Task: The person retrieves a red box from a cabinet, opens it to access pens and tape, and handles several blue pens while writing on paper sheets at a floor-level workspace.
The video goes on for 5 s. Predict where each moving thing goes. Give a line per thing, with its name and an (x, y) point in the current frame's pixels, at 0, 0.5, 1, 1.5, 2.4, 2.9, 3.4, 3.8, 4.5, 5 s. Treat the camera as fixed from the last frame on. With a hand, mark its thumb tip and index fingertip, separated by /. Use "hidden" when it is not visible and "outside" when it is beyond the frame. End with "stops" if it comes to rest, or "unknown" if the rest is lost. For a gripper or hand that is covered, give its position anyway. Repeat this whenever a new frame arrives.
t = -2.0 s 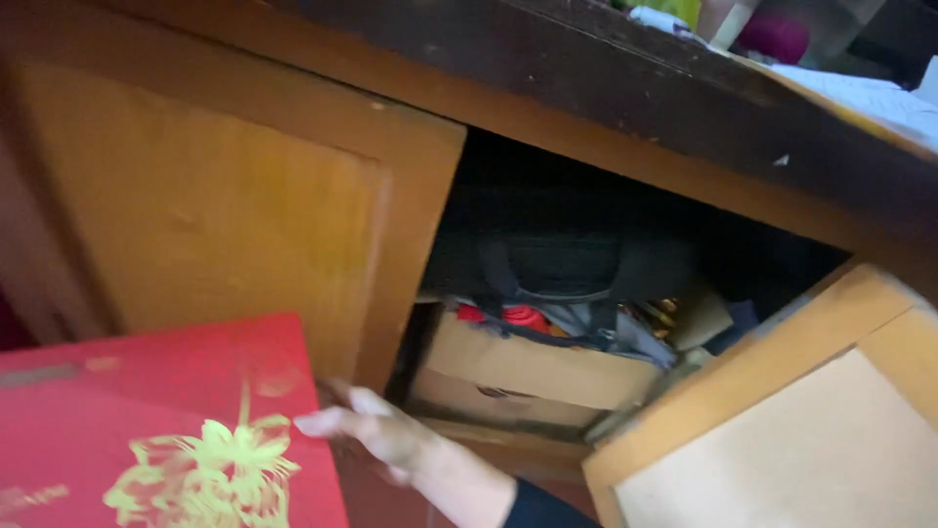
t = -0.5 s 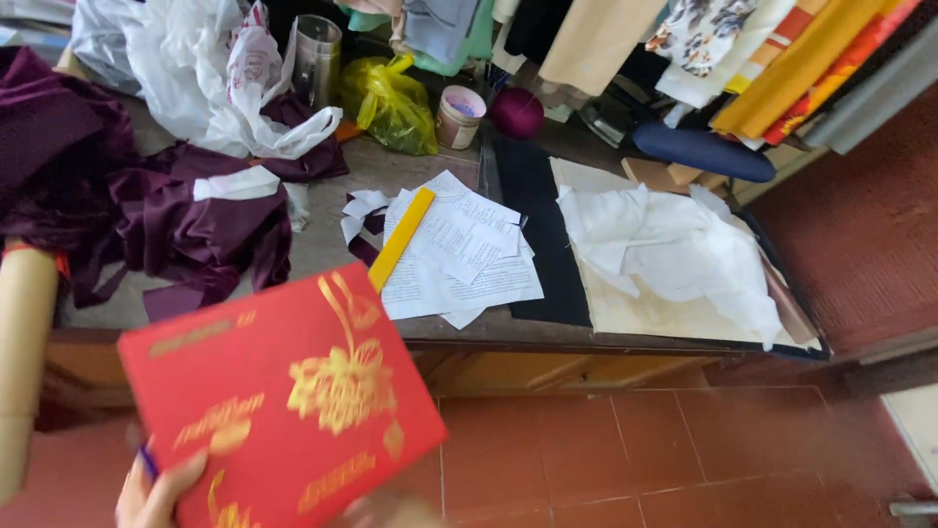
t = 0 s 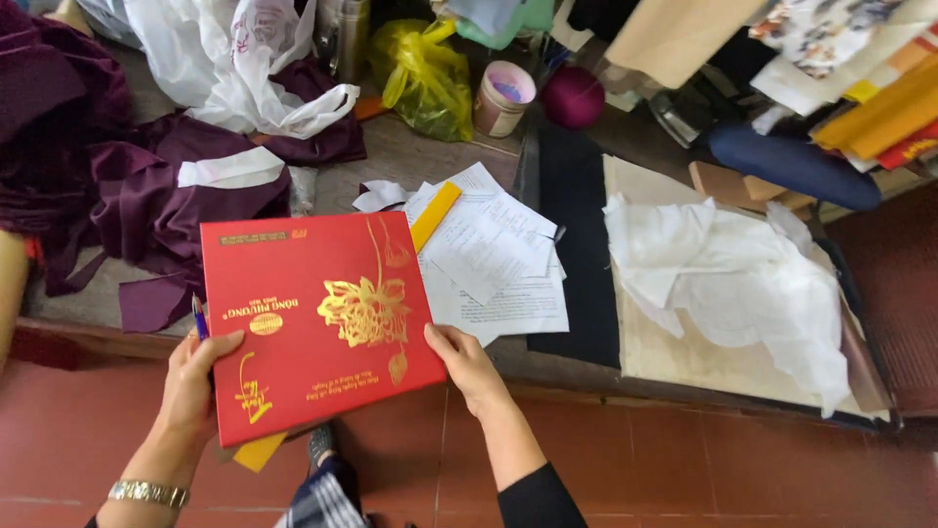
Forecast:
red box base with stationery: (322, 331) (320, 281) (322, 282) (329, 270) stops
red box lid with gold lotus: (322, 326) (319, 278) (318, 282) (378, 166) (587, 176) stops
blue gel pen: (201, 323) (213, 256) hidden hidden (465, 250) (490, 232) (480, 243) (479, 242) (480, 244) (500, 226)
left hand: (242, 339)/(240, 327) (252, 275)/(244, 285) (215, 279)/(221, 292) unknown
right hand: (425, 328)/(412, 336) (395, 261)/(400, 280) (422, 249)/(420, 253) (475, 197)/(457, 198) (494, 264)/(483, 243) (475, 233)/(466, 236) (465, 249)/(460, 249) (464, 246)/(461, 248) (464, 249)/(460, 250) (483, 225)/(473, 225)

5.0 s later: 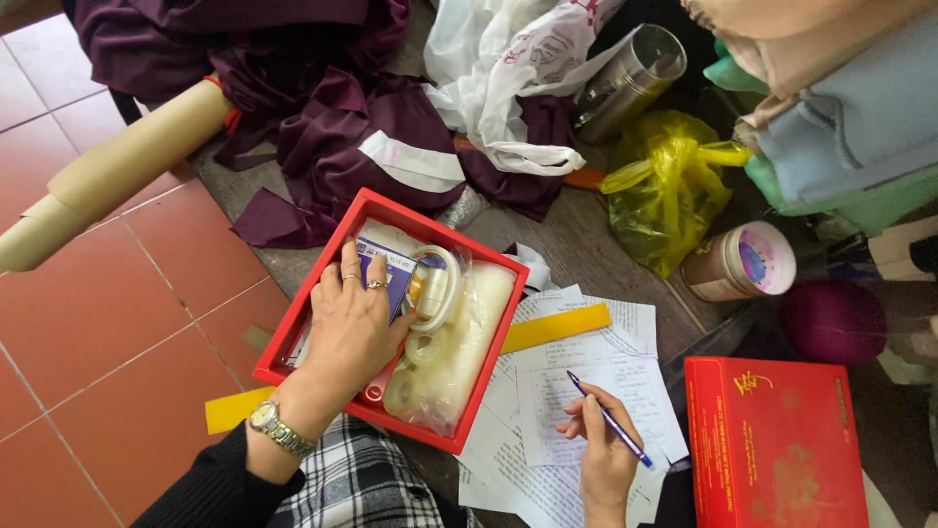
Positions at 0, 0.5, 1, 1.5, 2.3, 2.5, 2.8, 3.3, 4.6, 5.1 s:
purple and white pen carton: (374, 286) (386, 305) (393, 341) (393, 344) (386, 353) (388, 354) (386, 352) (392, 348) (402, 298) (402, 298)
blue gel pen: (610, 419) (612, 409) (484, 330) (481, 324) (494, 324) (488, 325) (477, 326) (466, 325) (570, 375) (502, 378)
blue gel pen: hidden hidden hidden hidden hidden hidden hidden hidden (459, 368) (488, 384)
left hand: (416, 311)/(376, 255) (406, 345)/(379, 256) (389, 382)/(402, 290) (406, 385)/(398, 292) (406, 400)/(408, 302) (408, 401)/(411, 306) (414, 403)/(413, 305) (414, 399)/(422, 304) (480, 363)/(493, 380) (505, 428)/(518, 435)
right hand: (590, 400)/(581, 387) (593, 385)/(579, 370) (433, 346)/(438, 310) (454, 342)/(455, 301) (451, 347)/(436, 340) (428, 355)/(447, 360) (425, 354)/(425, 341) (423, 353)/(420, 342) (549, 414)/(543, 333) (474, 464)/(519, 379)

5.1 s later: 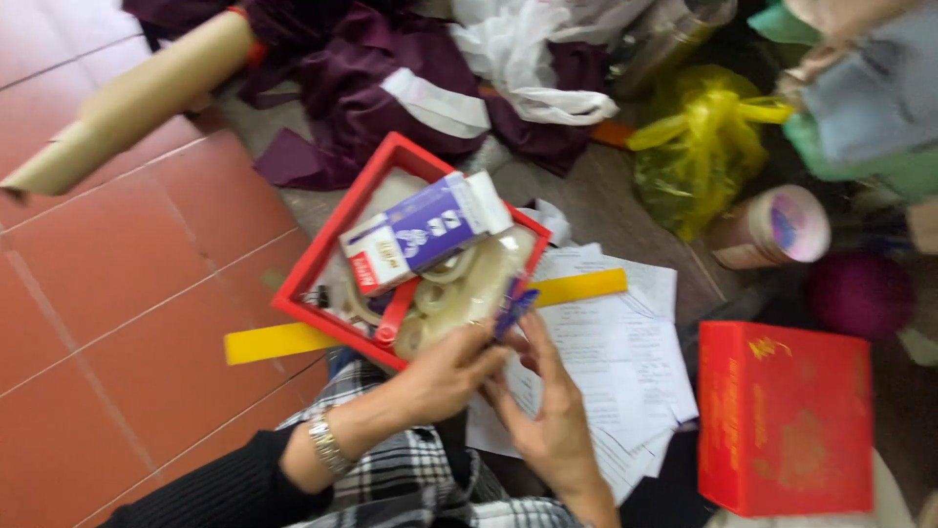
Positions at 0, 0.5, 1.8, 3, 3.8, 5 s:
blue gel pen: (516, 311) (549, 286) (470, 298) (482, 303) (491, 296) (533, 323)
blue gel pen: (501, 317) (562, 366) (714, 398) (583, 353) (605, 352) (710, 351)
left hand: (516, 358)/(528, 367) (539, 375)/(566, 334) (455, 346)/(454, 344) (464, 341)/(468, 350) (465, 347)/(474, 342) (502, 345)/(526, 337)
right hand: (483, 391)/(533, 313) (550, 369)/(553, 341) (750, 394)/(706, 381) (564, 345)/(560, 342) (580, 345)/(577, 341) (685, 332)/(687, 319)

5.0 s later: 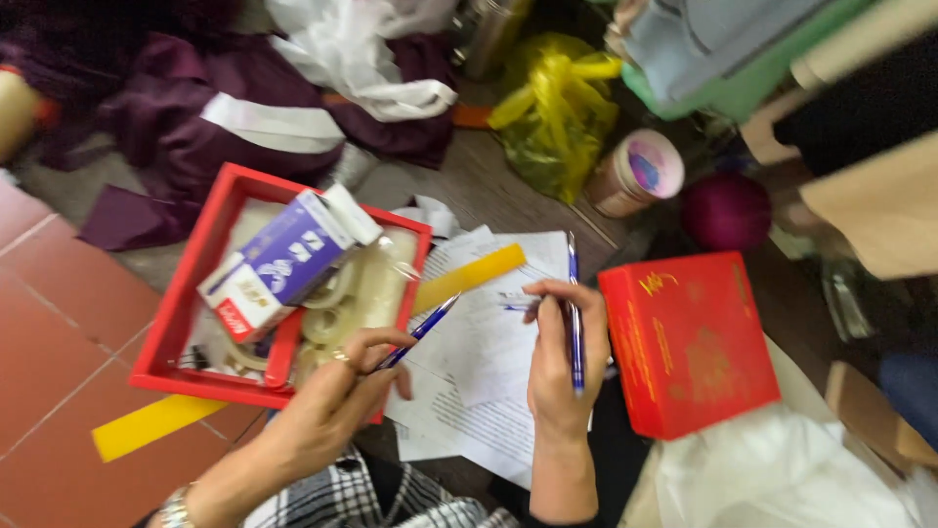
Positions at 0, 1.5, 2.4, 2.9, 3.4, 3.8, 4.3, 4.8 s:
blue gel pen: (416, 333) (524, 323) (419, 341) (437, 341) (444, 339) (440, 346) (440, 344) (431, 346)
blue gel pen: (575, 315) (364, 283) (368, 285) (342, 281) (303, 270) (325, 279) (336, 283) (343, 289)
left hand: (389, 364)/(414, 349) (414, 316)/(414, 312) (418, 304)/(433, 320) (396, 293)/(417, 297) (360, 278)/(388, 274) (372, 290)/(410, 287) (384, 294)/(416, 294) (387, 298)/(416, 303)
right hand: (551, 303)/(548, 292) (571, 321)/(505, 280) (422, 348)/(419, 385) (438, 350)/(447, 342) (471, 352)/(472, 347) (448, 356)/(456, 340) (444, 354)/(455, 343) (429, 357)/(447, 343)

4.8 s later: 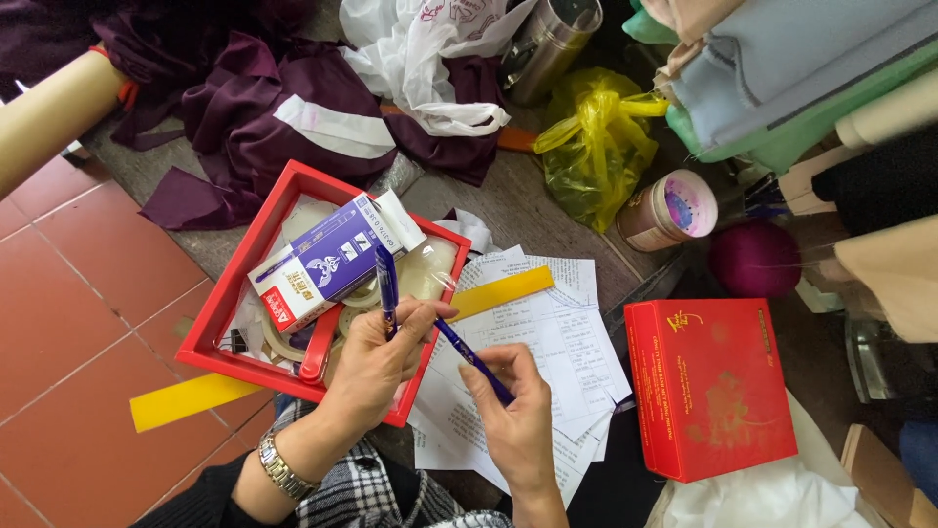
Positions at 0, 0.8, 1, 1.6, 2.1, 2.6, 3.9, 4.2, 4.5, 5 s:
purple and white pen carton: (328, 263) (328, 263) (328, 263) (328, 263) (328, 263) (328, 263) (349, 257) (349, 279) (352, 281) (333, 271)
blue gel pen: (472, 359) (528, 330) (514, 343) (491, 357) (446, 360) (451, 382) (552, 217) stops
blue gel pen: (387, 293) (441, 310) (481, 354) (446, 338) (384, 290) (402, 320) hidden hidden hidden (373, 310)
left hand: (429, 308)/(454, 315) (426, 327)/(430, 343) (464, 378)/(481, 370) (474, 359)/(483, 353) (405, 302)/(400, 326) (419, 339)/(409, 364) (356, 308)/(317, 225) (351, 326)/(332, 238) (347, 324)/(333, 239) (415, 314)/(418, 281)
right hand: (461, 369)/(478, 358) (505, 348)/(500, 349) (474, 351)/(459, 356) (458, 375)/(485, 398) (477, 388)/(454, 368) (456, 389)/(447, 359) (416, 215)/(400, 216) (403, 264)/(396, 250) (411, 257)/(409, 254) (505, 303)/(506, 299)

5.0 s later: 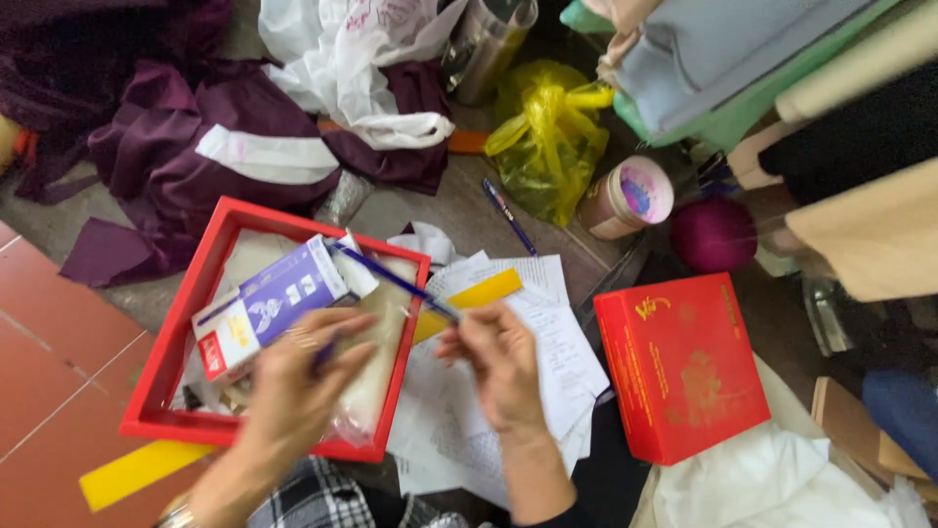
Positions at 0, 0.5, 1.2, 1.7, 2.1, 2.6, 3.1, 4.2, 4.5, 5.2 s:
blue gel pen: (324, 353) hidden hidden (206, 328) (373, 376) (368, 390) (360, 386) (360, 389) (368, 395) (359, 384)
blue gel pen: (399, 283) (477, 384) (438, 441) (536, 371) (450, 395) (445, 420) (437, 410) (447, 412) (444, 436) (460, 416)
left hand: (371, 350)/(369, 315) (447, 421)/(422, 430) (411, 447)/(395, 456) (260, 317)/(281, 316) (431, 378)/(446, 363) (426, 381)/(446, 379) (417, 374)/(436, 373) (421, 384)/(441, 373) (434, 408)/(457, 417) (435, 385)/(453, 379)
right hand: (464, 325)/(466, 319) (475, 351)/(460, 387) (451, 455)/(451, 441) (565, 400)/(544, 375) (458, 419)/(445, 414) (421, 430)/(423, 451) (446, 427)/(419, 450) (446, 434)/(434, 419) (459, 454)/(438, 496) (452, 434)/(460, 420)

